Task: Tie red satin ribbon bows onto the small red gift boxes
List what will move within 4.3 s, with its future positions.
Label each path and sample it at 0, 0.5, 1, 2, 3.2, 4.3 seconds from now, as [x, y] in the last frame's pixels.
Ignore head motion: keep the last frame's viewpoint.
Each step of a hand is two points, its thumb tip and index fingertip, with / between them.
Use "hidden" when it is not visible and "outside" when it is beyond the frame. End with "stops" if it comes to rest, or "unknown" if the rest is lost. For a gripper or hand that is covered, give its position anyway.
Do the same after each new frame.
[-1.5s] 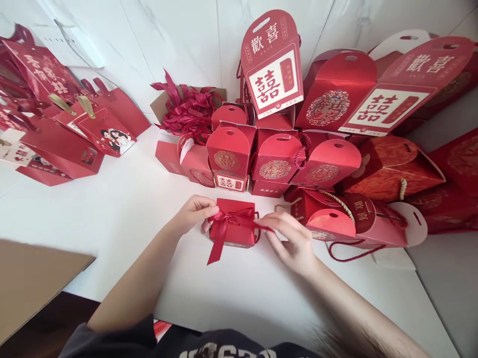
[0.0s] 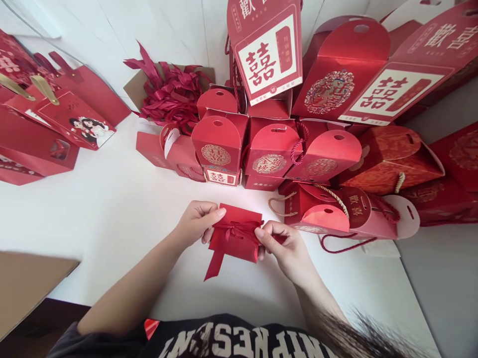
small red gift box with satin ribbon bow: [236, 233] [236, 225] [233, 224] [230, 225] [231, 223] [235, 224]
left hand: [225, 211]/[207, 229] [223, 210]/[207, 222] [222, 263]/[232, 190] [220, 254]/[232, 201] [221, 251]/[229, 211] [224, 252]/[231, 216]
right hand: [257, 229]/[265, 248] [268, 224]/[267, 230] [242, 232]/[236, 219] [237, 227]/[232, 218] [238, 225]/[230, 212] [245, 226]/[241, 220]

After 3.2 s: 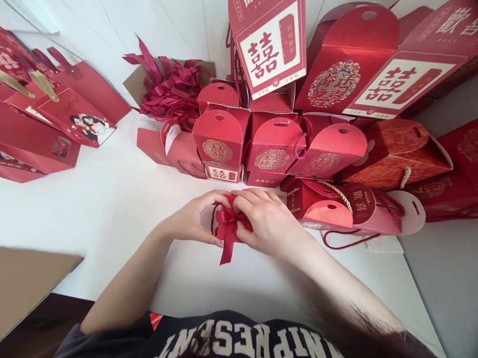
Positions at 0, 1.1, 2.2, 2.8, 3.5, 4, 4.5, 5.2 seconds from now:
small red gift box with satin ribbon bow: [232, 219] [237, 220] [241, 217] [237, 220] [235, 218] [231, 217] [221, 207] [220, 207]
left hand: [223, 247]/[231, 207] [226, 248]/[233, 212] [226, 216]/[225, 215] [218, 210]/[212, 221] [220, 213]/[214, 223] [219, 207]/[208, 224] [217, 200]/[200, 215] [217, 202]/[193, 216]
right hand: [240, 221]/[232, 209] [247, 222]/[242, 216] [268, 208]/[266, 202] [263, 205]/[261, 202] [261, 203]/[259, 200] [270, 203]/[266, 201] [234, 227]/[227, 231] [227, 229]/[225, 236]

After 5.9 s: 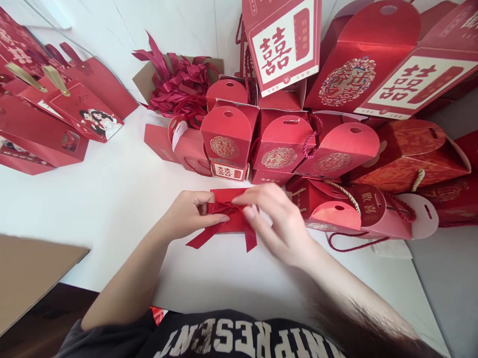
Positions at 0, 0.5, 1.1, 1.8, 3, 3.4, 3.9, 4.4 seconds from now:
small red gift box with satin ribbon bow: [230, 211] [234, 221] [233, 224] [236, 219] [238, 209] [236, 217] [229, 214] [232, 214]
left hand: [228, 217]/[208, 219] [228, 221]/[217, 226] [228, 216]/[215, 224] [228, 208]/[210, 224] [227, 198]/[207, 213] [226, 207]/[205, 215] [222, 198]/[194, 207] [222, 194]/[206, 213]
right hand: [245, 213]/[234, 206] [249, 201]/[250, 205] [250, 206]/[248, 218] [252, 207]/[261, 221] [255, 196]/[264, 209] [254, 198]/[269, 212] [249, 222]/[258, 238] [260, 217]/[268, 232]

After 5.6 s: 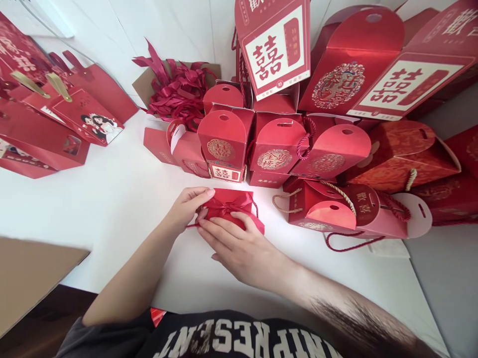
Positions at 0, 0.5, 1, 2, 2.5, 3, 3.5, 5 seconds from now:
small red gift box with satin ribbon bow: [230, 209] [225, 206] [230, 218] [232, 226] [228, 225] stops
left hand: [216, 192]/[204, 210] [223, 203]/[196, 205] [225, 229]/[210, 219] [230, 221]/[230, 221] [214, 211]/[214, 211] [214, 220]/[211, 224] [218, 213]/[203, 227] [222, 205]/[204, 228]
right hand: [215, 255]/[200, 232] [236, 258]/[211, 255] [249, 214]/[245, 206] [242, 213]/[251, 216] [246, 219]/[255, 219] [251, 221]/[250, 225] [248, 224]/[241, 220] [252, 216]/[258, 228]

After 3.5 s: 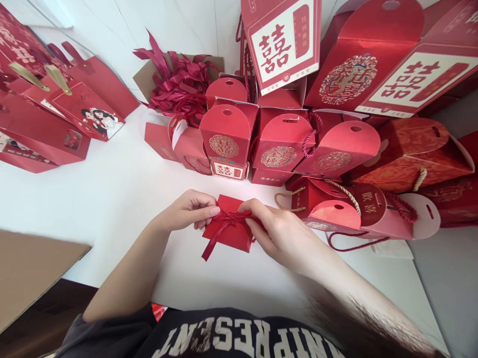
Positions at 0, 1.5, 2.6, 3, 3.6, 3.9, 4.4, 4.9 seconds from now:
small red gift box with satin ribbon bow: [231, 223] [232, 220] [232, 215] [233, 214] [235, 217] [235, 219] [240, 220] [246, 217]
left hand: [219, 211]/[204, 224] [223, 202]/[206, 225] [227, 202]/[210, 224] [225, 197]/[209, 219] [232, 221]/[212, 216] [231, 218]/[215, 219] [215, 218]/[223, 194] [235, 241]/[245, 196]
right hand: [251, 222]/[243, 218] [254, 214]/[260, 226] [229, 242]/[220, 241] [240, 241]/[242, 249] [252, 206]/[246, 205] [236, 217]/[236, 217] [253, 212]/[250, 201] [263, 215]/[262, 213]

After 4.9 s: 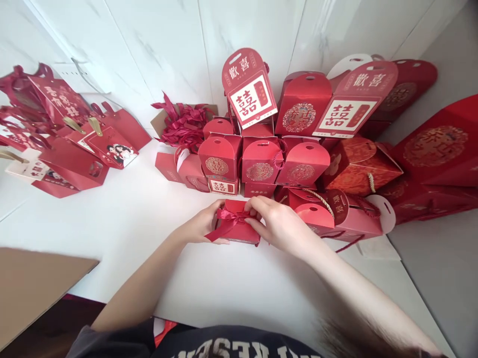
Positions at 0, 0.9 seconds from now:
right hand: [250, 218]/[249, 216] [256, 243]/[255, 213]

